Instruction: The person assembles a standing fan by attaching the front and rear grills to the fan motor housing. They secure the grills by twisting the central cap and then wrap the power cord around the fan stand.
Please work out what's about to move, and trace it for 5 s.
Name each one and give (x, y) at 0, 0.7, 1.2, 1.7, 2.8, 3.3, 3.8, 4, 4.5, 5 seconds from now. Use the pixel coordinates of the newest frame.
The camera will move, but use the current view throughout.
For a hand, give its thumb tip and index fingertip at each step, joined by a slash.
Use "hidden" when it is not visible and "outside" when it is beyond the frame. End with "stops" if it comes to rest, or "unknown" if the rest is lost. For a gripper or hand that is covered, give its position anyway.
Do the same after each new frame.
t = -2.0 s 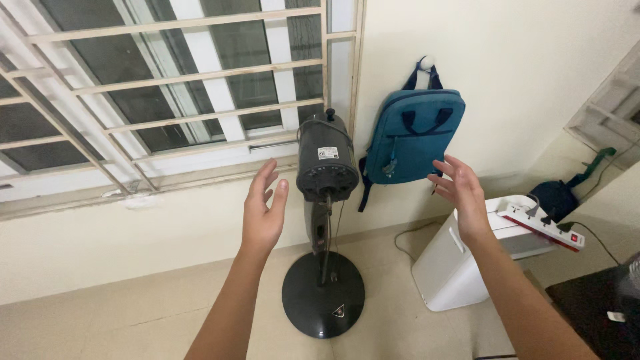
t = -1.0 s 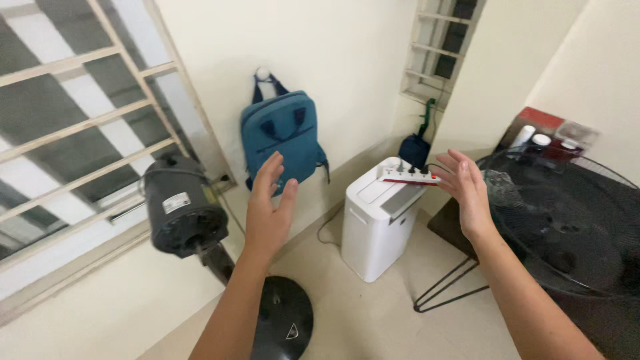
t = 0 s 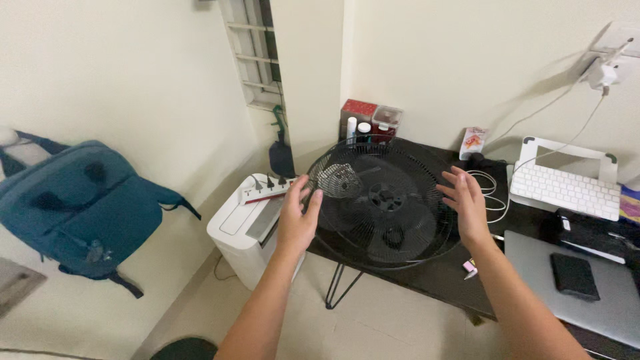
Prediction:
black wire rear fan grill: (385, 199) (385, 199) (386, 194) (385, 195) (380, 165) (322, 148) (242, 159) (209, 171) (116, 211) (29, 287)
left hand: (320, 193)/(306, 176) (345, 204)/(326, 192) (347, 220)/(313, 202) (348, 227)/(333, 216) (327, 221)/(312, 199) (276, 228)/(257, 205) (209, 265)/(182, 248) (181, 290)/(143, 272) outside outside
right hand: (463, 174)/(453, 168) (455, 206)/(468, 205) (450, 229)/(482, 228) (446, 236)/(446, 239) (443, 219)/(446, 213) (396, 198)/(398, 188) (333, 195)/(331, 188) (310, 198)/(309, 192) (246, 213)/(242, 201) (178, 203)/(172, 197)

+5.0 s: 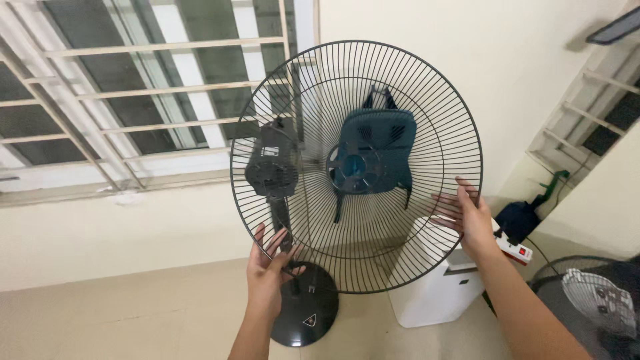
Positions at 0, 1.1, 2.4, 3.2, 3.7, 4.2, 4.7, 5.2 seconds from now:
black wire rear fan grill: (354, 167) (279, 187) (289, 186) (283, 196) (280, 197) (278, 192) (279, 191) (277, 186)
left hand: (284, 253)/(265, 226) (241, 288)/(222, 267) (186, 183)/(188, 183) (166, 193)/(188, 200) (165, 197)/(187, 203) (168, 200)/(188, 205) (177, 204)/(193, 210) (178, 206)/(194, 210)
right hand: (463, 187)/(455, 179) (389, 158)/(375, 165) (399, 146)/(384, 153) (383, 147)/(370, 154) (376, 148)/(364, 155) (369, 142)/(358, 148) (361, 143)/(353, 145) (358, 140)/(352, 139)

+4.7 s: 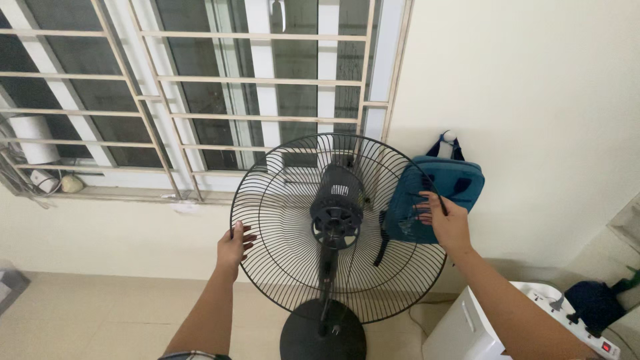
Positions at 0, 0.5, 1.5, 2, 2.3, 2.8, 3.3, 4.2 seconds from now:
left hand: (238, 222)/(249, 229) (239, 223)/(250, 229) (243, 225)/(251, 224) (244, 223)/(252, 222) (244, 232)/(249, 230) (259, 206)/(253, 198) (265, 178)/(263, 174) (258, 194)/(257, 190)
right hand: (431, 194)/(420, 194) (429, 190)/(420, 188) (418, 182)/(415, 178) (415, 172)/(414, 165) (401, 168)/(401, 161) (379, 157)/(379, 151) (385, 166)/(389, 153) (429, 188)/(421, 182)

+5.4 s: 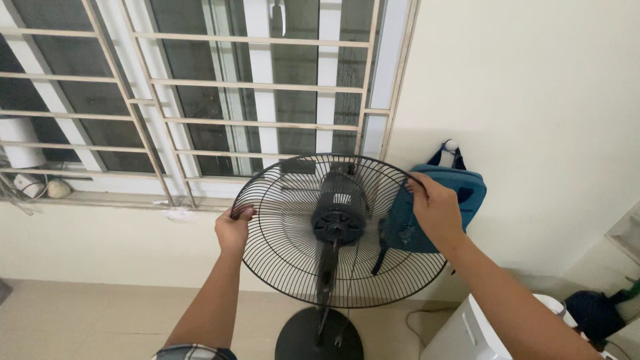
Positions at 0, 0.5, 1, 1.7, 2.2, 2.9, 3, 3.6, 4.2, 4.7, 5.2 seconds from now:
left hand: (250, 210)/(249, 207) (250, 219)/(249, 215) (252, 211)/(250, 206) (249, 213)/(248, 208) (250, 210)/(249, 207) (250, 209)/(249, 204) (251, 207)/(250, 201) (268, 180)/(266, 174) (270, 182)/(267, 175) (266, 186)/(266, 180) (290, 167)/(294, 160)
right hand: (413, 181)/(410, 172) (405, 177)/(400, 167) (412, 181)/(412, 174) (409, 178)/(407, 169) (407, 177)/(406, 170) (422, 193)/(420, 183) (426, 196)/(424, 187) (443, 222)/(440, 217) (446, 223)/(442, 218) (445, 245)/(443, 236) (444, 249)/(441, 241)

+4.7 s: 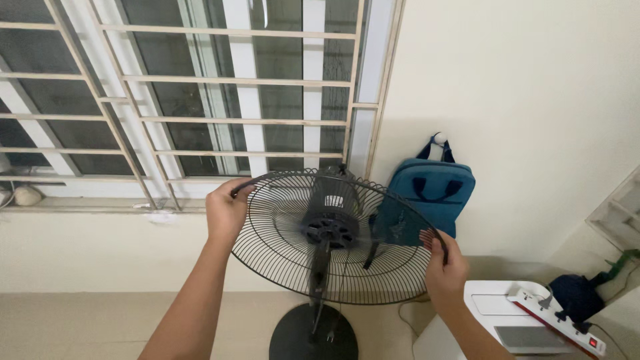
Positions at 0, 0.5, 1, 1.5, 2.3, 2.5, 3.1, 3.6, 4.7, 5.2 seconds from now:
left hand: (252, 185)/(252, 179) (276, 166)/(280, 159) (305, 159)/(317, 155) (301, 175)/(288, 142) (261, 172)/(255, 172) (268, 165)/(262, 166) (261, 176)/(256, 174) (255, 185)/(252, 185) (238, 225)/(239, 228) (245, 230)/(245, 228)
right hand: (435, 241)/(433, 232) (435, 244)/(432, 236) (418, 214)/(424, 201) (427, 218)/(424, 208) (428, 245)/(422, 242) (428, 249)/(422, 246) (431, 239)/(426, 236) (433, 237)/(429, 233) (413, 189)/(413, 182) (398, 174)/(399, 166)

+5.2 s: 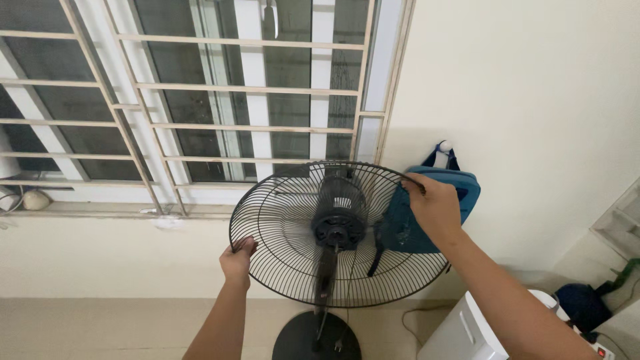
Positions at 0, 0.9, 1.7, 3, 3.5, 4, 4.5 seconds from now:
left hand: (250, 240)/(250, 238) (278, 191)/(278, 182) (276, 187)/(274, 181) (276, 191)/(276, 184) (275, 195)/(275, 187) (259, 206)/(256, 200) (245, 228)/(242, 224)
right hand: (406, 183)/(406, 176) (406, 186)/(404, 179) (428, 254)/(423, 247) (431, 249)/(428, 241) (430, 255)/(427, 252) (432, 236)/(429, 231) (428, 205)/(422, 195)

